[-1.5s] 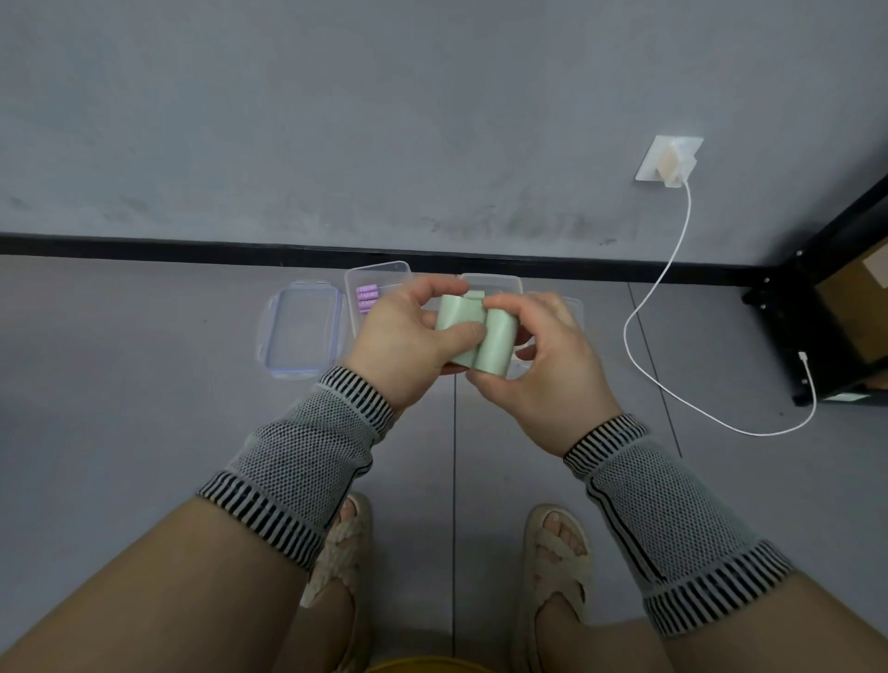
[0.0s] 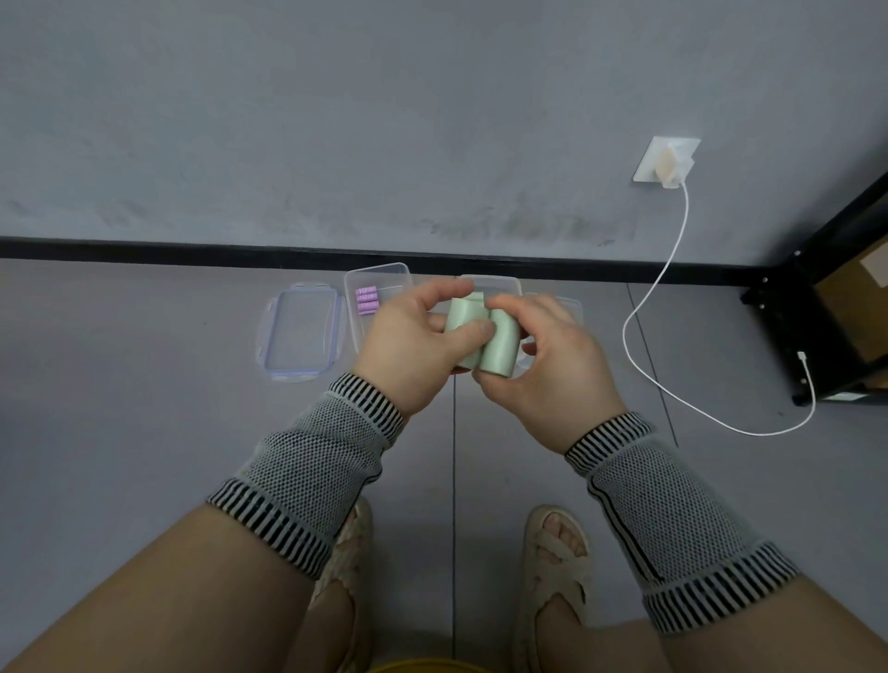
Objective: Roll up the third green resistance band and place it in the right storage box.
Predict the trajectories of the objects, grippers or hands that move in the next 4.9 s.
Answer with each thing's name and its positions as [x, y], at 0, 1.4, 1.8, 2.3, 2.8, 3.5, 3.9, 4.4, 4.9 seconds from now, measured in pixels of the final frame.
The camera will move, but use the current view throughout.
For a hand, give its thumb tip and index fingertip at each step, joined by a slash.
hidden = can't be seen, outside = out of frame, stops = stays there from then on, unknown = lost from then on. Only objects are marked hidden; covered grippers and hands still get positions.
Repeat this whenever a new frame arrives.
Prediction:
green resistance band: [483, 336] [481, 335] [481, 334] [478, 332] [487, 339] [482, 301] [499, 316] [494, 314] [481, 314]
left hand: [491, 324]/[479, 283] [475, 321]/[474, 290] [487, 324]/[473, 288] [461, 320]/[462, 295] [492, 324]/[474, 294] [479, 306]/[461, 271] [469, 310]/[472, 301] [472, 316]/[471, 300] [456, 293]/[458, 302]
right hand: [472, 364]/[482, 303] [471, 369]/[479, 296] [465, 370]/[485, 278] [468, 368]/[483, 294] [474, 369]/[476, 290] [480, 322]/[488, 311] [497, 340]/[504, 300] [508, 326]/[514, 300] [493, 349]/[502, 285]

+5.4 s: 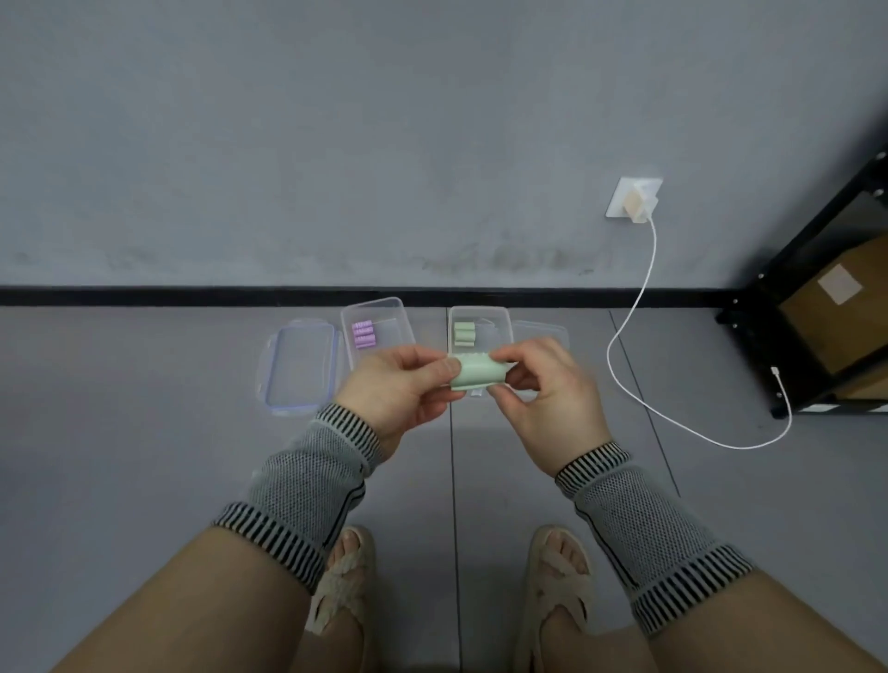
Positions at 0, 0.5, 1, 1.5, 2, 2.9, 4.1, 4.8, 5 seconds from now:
green resistance band: [477, 369] [479, 332] [470, 344] [469, 343] [465, 349] stops
left hand: [458, 362]/[457, 362] [464, 327]/[467, 328] [460, 340]/[460, 338] [459, 345]/[452, 324] stops
right hand: [491, 384]/[490, 354] [486, 335]/[490, 318] [475, 345]/[480, 336] [474, 342]/[478, 338] [469, 345]/[473, 347] [468, 342]/[471, 346] [466, 341]/[473, 324] stops

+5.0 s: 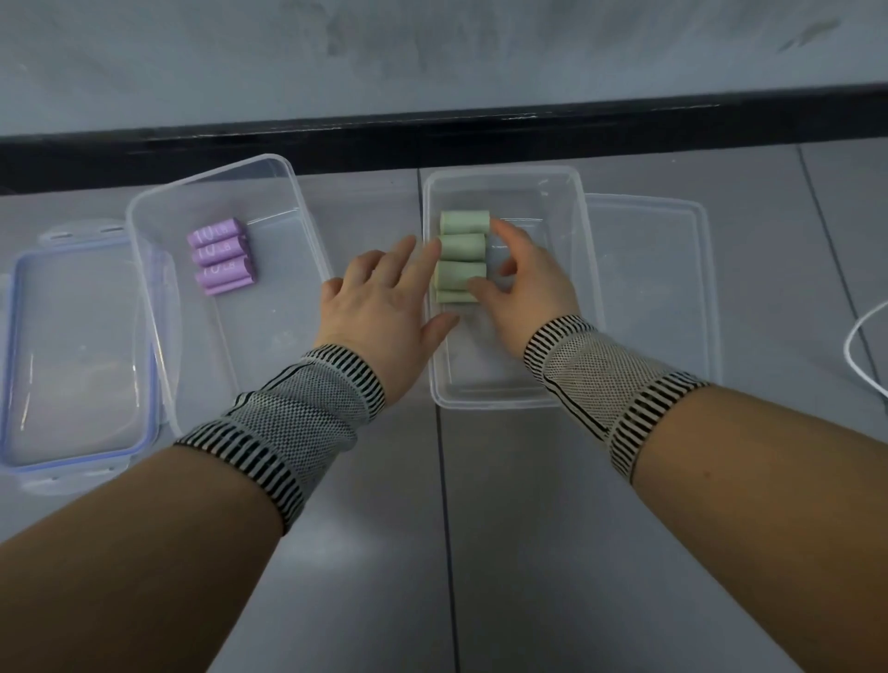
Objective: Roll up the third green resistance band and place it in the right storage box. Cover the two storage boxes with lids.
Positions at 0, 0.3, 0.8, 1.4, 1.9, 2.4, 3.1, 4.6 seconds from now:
plain clear plastic lid: [648, 296] [648, 296] [628, 289] [668, 252] [594, 254] [584, 245] [502, 289] [499, 288]
left hand: [454, 304]/[432, 229] [526, 323]/[502, 237] [671, 387]/[663, 306] [735, 312]/[748, 224] [608, 313]/[594, 260] [523, 322]/[506, 288] [427, 360]/[417, 303] [481, 349]/[446, 262]
right hand: [471, 271]/[492, 210] [575, 292]/[608, 210] [712, 363]/[721, 358] [761, 309]/[765, 310] [643, 315]/[621, 301] [653, 290]/[699, 266] [587, 323]/[599, 289] [524, 332]/[565, 258]

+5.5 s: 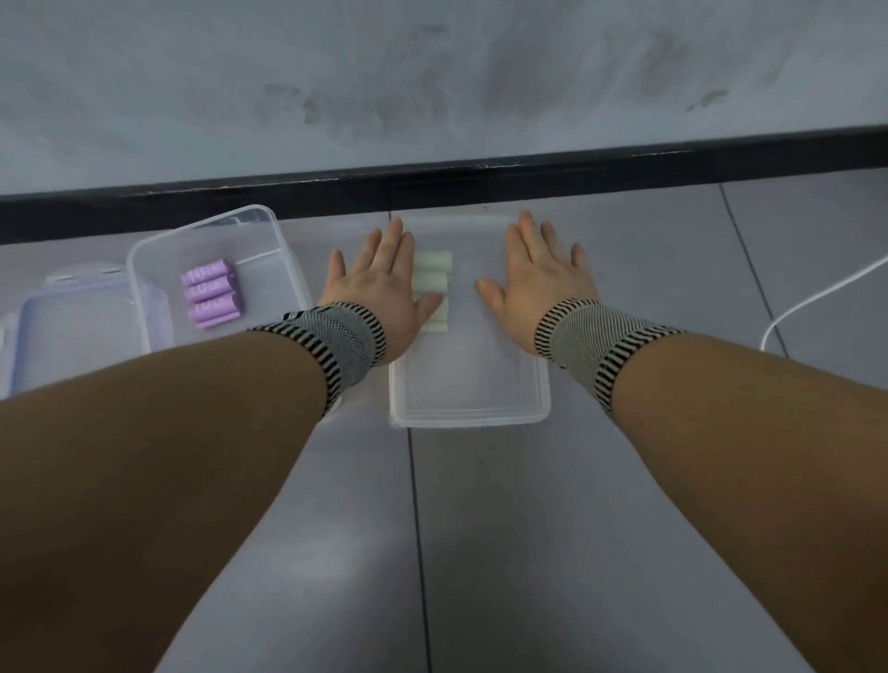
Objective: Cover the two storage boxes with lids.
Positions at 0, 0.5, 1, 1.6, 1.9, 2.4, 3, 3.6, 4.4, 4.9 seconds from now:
plain clear plastic lid: [466, 318] [464, 319] [469, 290] [467, 261] [480, 257] stops
blue-rimmed clear lid with latches: [80, 350] [80, 350] [80, 350] [80, 350] [80, 350] [80, 350] [88, 379] [16, 355] [166, 270] [241, 317]
left hand: [435, 287]/[405, 228] [448, 329]/[417, 254] [427, 380]/[419, 305] [427, 347]/[421, 274] [426, 351]/[416, 272] [17, 479]/outside [10, 482]/outside outside [133, 379]/[86, 309] [208, 406]/[178, 340]
right hand: [482, 275]/[513, 221] [468, 325]/[501, 252] [508, 374]/[504, 307] [506, 338]/[501, 276] [476, 334]/[480, 253] [82, 449]/[56, 355] [82, 496]/[88, 428] outside [197, 290]/[177, 271] [325, 341]/[332, 353]

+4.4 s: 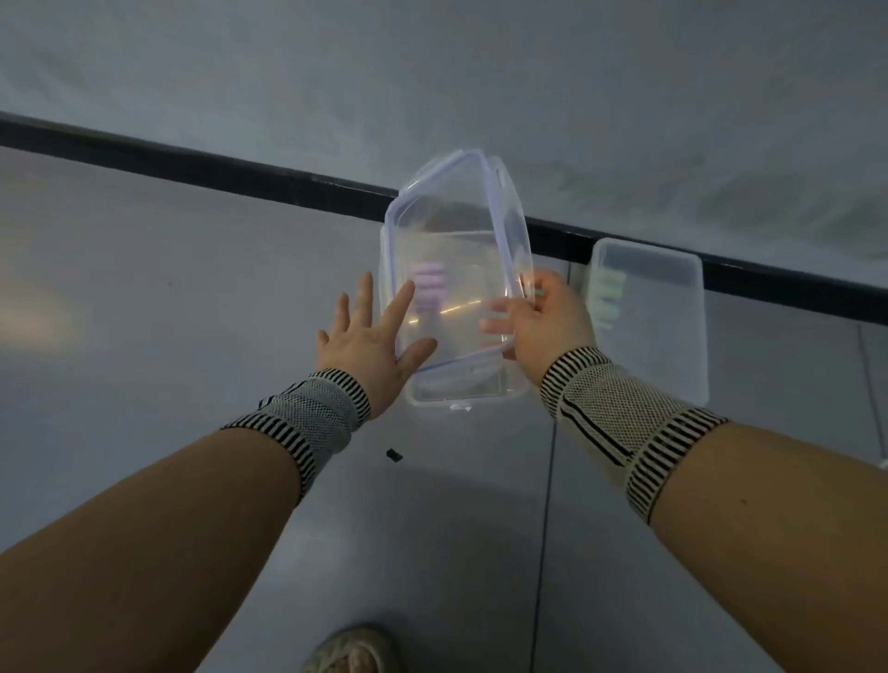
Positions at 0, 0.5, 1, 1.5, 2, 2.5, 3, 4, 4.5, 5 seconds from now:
blue-rimmed clear lid with latches: [452, 268] [464, 312] [460, 312] [453, 318] [457, 318] stops
left hand: [430, 337]/[407, 280] [440, 370]/[429, 316] [425, 356]/[398, 306] [401, 358]/[389, 313] [399, 361]/[392, 312] [400, 349]/[393, 308] [405, 349]/[398, 307] [445, 342]/[423, 289] [443, 344]/[421, 291] [423, 304]/[394, 276]
right hand: [511, 295]/[509, 279] [535, 351]/[535, 361] [529, 351]/[539, 340] [519, 356]/[532, 341] [525, 362]/[534, 357] [526, 353]/[537, 338] [527, 353]/[540, 336] [525, 313]/[536, 284] [517, 302]/[510, 307] [521, 300]/[511, 319]

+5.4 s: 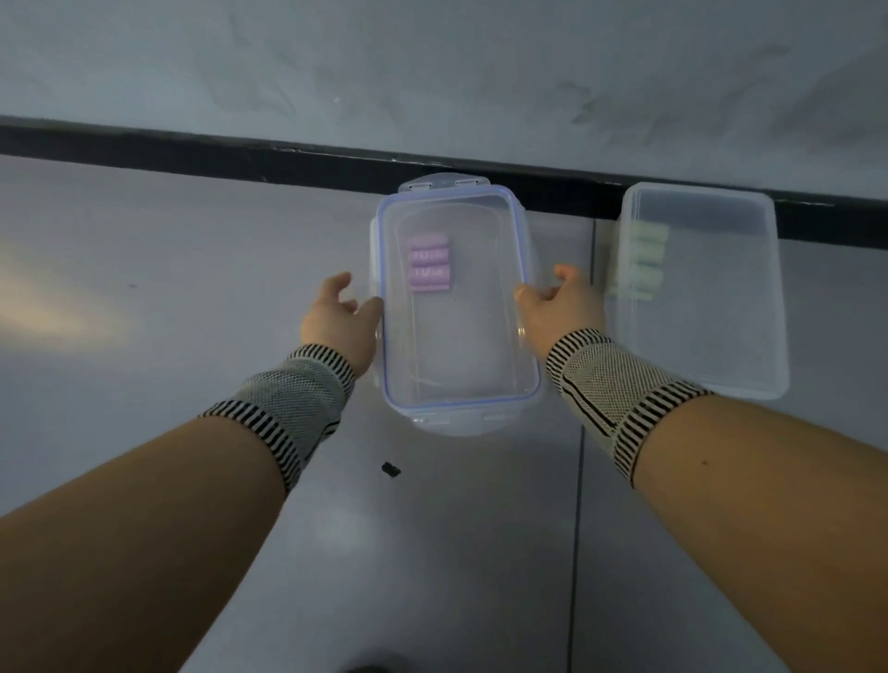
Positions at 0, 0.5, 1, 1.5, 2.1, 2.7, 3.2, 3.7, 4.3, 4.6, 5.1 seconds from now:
blue-rimmed clear lid with latches: [455, 300] [465, 301] [456, 296] [476, 307] [473, 302] [473, 311] stops
left hand: [378, 297]/[352, 272] [385, 294]/[375, 276] [393, 301]/[372, 289] [406, 295]/[386, 282] [400, 301]/[386, 300] [403, 302]/[380, 290] [400, 305]/[408, 286] [400, 297]/[379, 259] [447, 285]/[420, 229] [449, 283]/[419, 228] [464, 429]/[444, 335]
right hand: [522, 280]/[558, 261] [537, 290]/[555, 291] [528, 281]/[556, 265] [547, 288]/[578, 280] [543, 283]/[570, 272] [541, 291]/[573, 279] [539, 291]/[555, 281] [547, 293]/[541, 307] [470, 214]/[480, 192] [472, 239]/[489, 180] [481, 430]/[499, 334]

